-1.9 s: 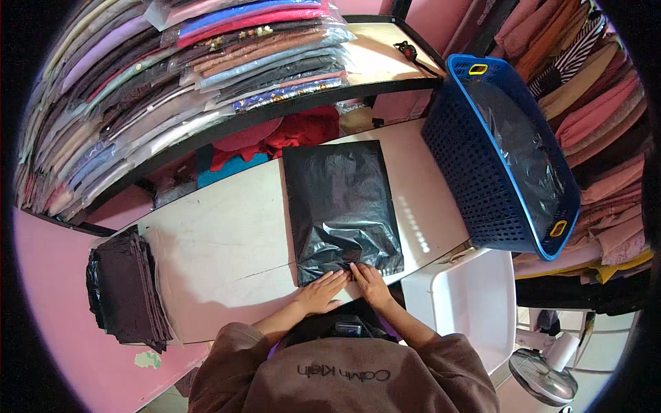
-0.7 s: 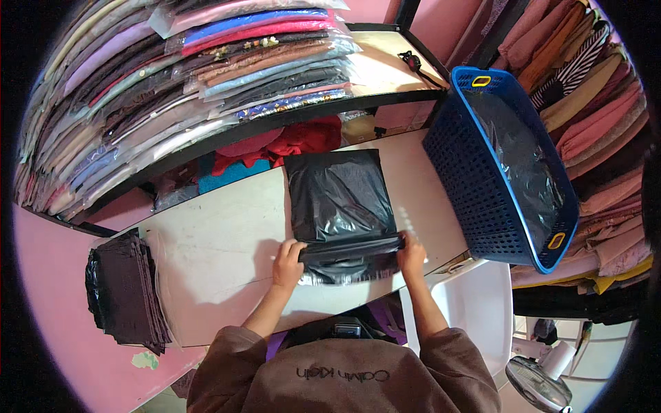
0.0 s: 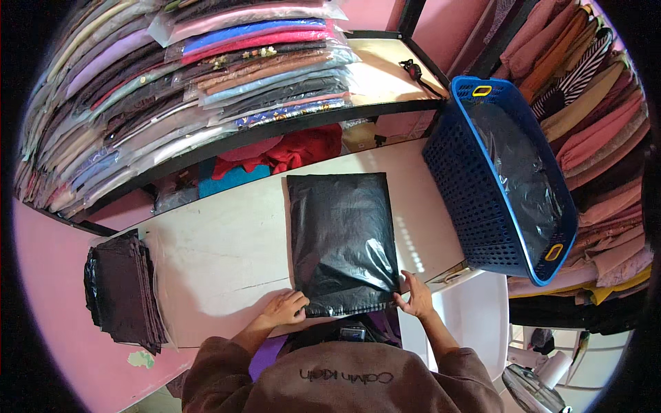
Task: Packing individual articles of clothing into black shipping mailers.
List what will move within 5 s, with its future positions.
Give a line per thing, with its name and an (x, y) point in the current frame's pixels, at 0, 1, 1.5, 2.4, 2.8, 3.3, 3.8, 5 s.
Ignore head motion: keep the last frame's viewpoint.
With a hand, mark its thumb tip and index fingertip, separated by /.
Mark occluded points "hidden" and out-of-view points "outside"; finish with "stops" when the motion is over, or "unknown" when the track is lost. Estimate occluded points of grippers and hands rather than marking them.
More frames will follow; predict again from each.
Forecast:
black plastic shipping mailer: (342, 244) (343, 243) (343, 243) (340, 240) (342, 238) (343, 224) stops
left hand: (302, 306)/(305, 301) (324, 205)/(304, 188) (301, 199)/(287, 181) (292, 318)/(309, 288) (294, 313)/(308, 282) (293, 272)/(290, 274) (289, 250)/(287, 249) (325, 258)/(315, 238)
right hand: (400, 289)/(404, 270) (345, 206)/(362, 185) (360, 200)/(375, 182) (394, 299)/(384, 277) (399, 284)/(394, 278) (403, 260)/(400, 261) (395, 237)/(395, 242) (342, 263)/(342, 238)

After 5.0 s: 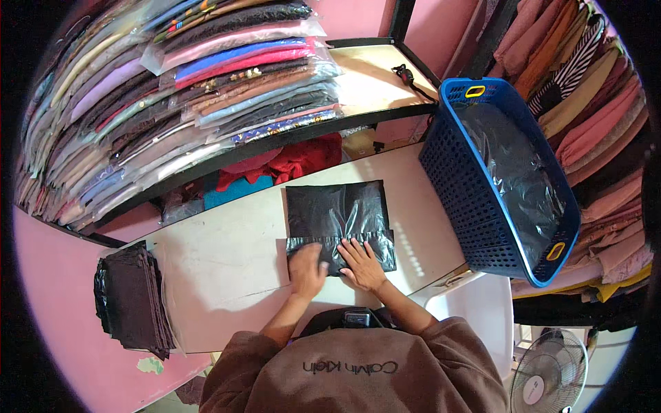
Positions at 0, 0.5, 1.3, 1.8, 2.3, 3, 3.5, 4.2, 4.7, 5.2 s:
black plastic shipping mailer: (339, 227) (338, 228) (339, 226) (344, 222) (345, 256) (342, 254) (342, 253) (346, 255) (340, 253) (338, 252)
left hand: (323, 265)/(313, 246) (312, 279)/(303, 244) (293, 264)/(300, 253) (280, 212)/(279, 223) (298, 217)/(293, 224) (329, 239)/(323, 217) (324, 265)/(311, 241) (332, 260)/(318, 233) (296, 227)/(272, 214) (284, 222)/(286, 222)
right hand: (341, 270)/(340, 245) (360, 275)/(366, 240) (382, 272)/(380, 244) (405, 225)/(402, 223) (389, 216)/(389, 225) (347, 249)/(355, 223) (359, 270)/(372, 244) (386, 231)/(396, 225) (372, 227)/(375, 228) (365, 248)/(369, 240)

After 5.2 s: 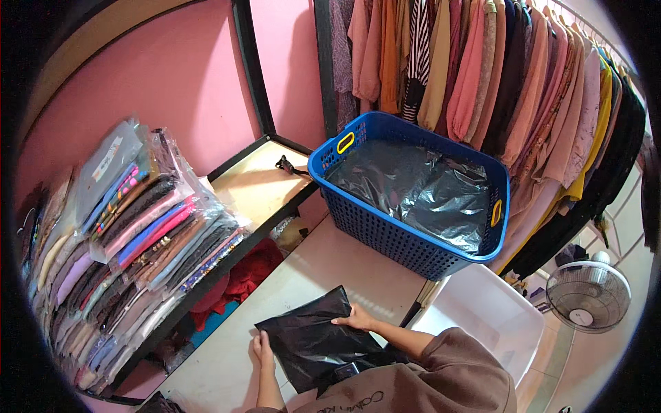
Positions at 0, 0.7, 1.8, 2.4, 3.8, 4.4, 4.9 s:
black plastic shipping mailer: (313, 337) (424, 177) (438, 199) (436, 212) stops
black plastic shipping mailer: (157, 406) (157, 406) (157, 406) (157, 406) (157, 406) outside outside
left hand: (259, 334)/(262, 334) (292, 360)/(290, 356) (292, 361)/(290, 355) (294, 374)/(287, 368) outside outside (222, 411)/(222, 411)
right hand: (330, 322)/(332, 313) (471, 162)/(467, 158) (424, 210)/(430, 190) (354, 273)/(349, 265) (344, 338)/(344, 315) (346, 337)/(346, 314) (331, 338)/(330, 319)

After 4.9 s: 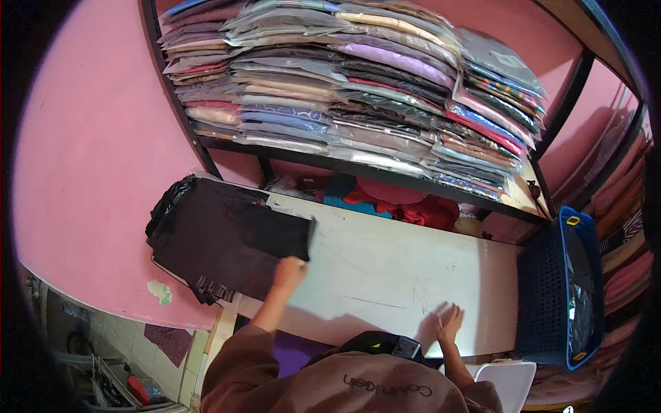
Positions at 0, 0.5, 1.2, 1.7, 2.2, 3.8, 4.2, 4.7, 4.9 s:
black plastic shipping mailer: (248, 243) (353, 274) (391, 290) stops
gray garment in clear bag: (498, 60) (498, 60) (498, 60) (498, 60) (499, 57) (586, 193) (493, 306) (468, 318) (471, 314)
left hand: (306, 266)/(303, 266) (380, 297)/(381, 295) (360, 318)/(348, 294) (372, 324)/(350, 288) unknown
right hand: (435, 316)/(451, 305) (392, 310)/(401, 300) (414, 322)/(426, 306) (495, 206)/(497, 195) (498, 75)/(494, 63) (618, 218)/(616, 212) (502, 321)/(502, 315) (456, 345)/(464, 347) (467, 330)/(467, 328)

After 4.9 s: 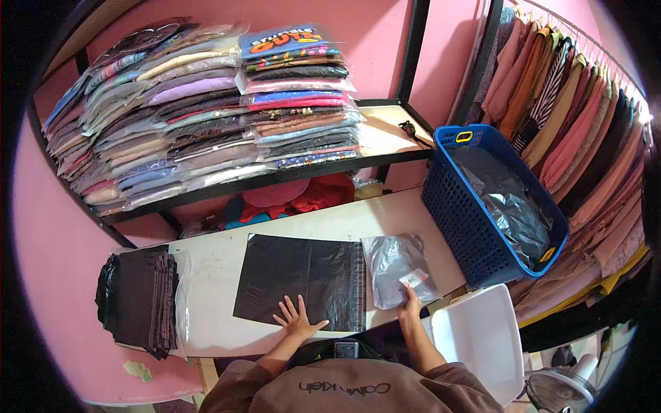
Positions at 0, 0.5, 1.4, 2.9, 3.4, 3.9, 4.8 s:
black plastic shipping mailer: (302, 282) (315, 273) (318, 265) (308, 265) (344, 263) stops
gray garment in clear bag: (400, 269) (419, 260) (383, 316) (361, 302) (367, 321) (355, 313) hidden
left hand: (326, 323)/(295, 297) (326, 315)/(314, 281) (325, 303)/(328, 286) (326, 328)/(311, 306) (322, 325)/(302, 310) (325, 330)/(304, 318) (369, 345)/(354, 321)
right hand: (403, 286)/(405, 284) (430, 282)/(434, 272) (414, 322)/(408, 315) (378, 265)/(381, 260) (393, 320)/(397, 306) (373, 314)/(359, 305) (363, 305)/(359, 301)

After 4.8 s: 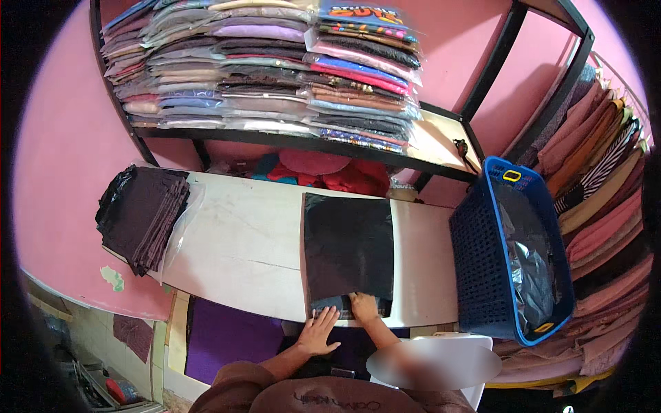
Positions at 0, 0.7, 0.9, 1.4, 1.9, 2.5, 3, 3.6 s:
black plastic shipping mailer: (349, 253) (352, 251) (346, 253) (346, 262) (338, 279) (339, 277) (339, 276) (337, 284)
left hand: (339, 343)/(336, 313) (340, 339)/(337, 313) (327, 321)/(325, 306) (286, 296)/(292, 283) (287, 334)/(301, 314) (283, 322)/(300, 314) (284, 321)/(300, 312) (278, 324)/(300, 320)
right hand: (351, 301)/(348, 296) (354, 280)/(351, 271) (362, 304)/(362, 296) (390, 311)/(390, 293) (380, 346)/(370, 322) (383, 330)/(374, 322) (382, 327)/(371, 317) (387, 338)/(378, 331)

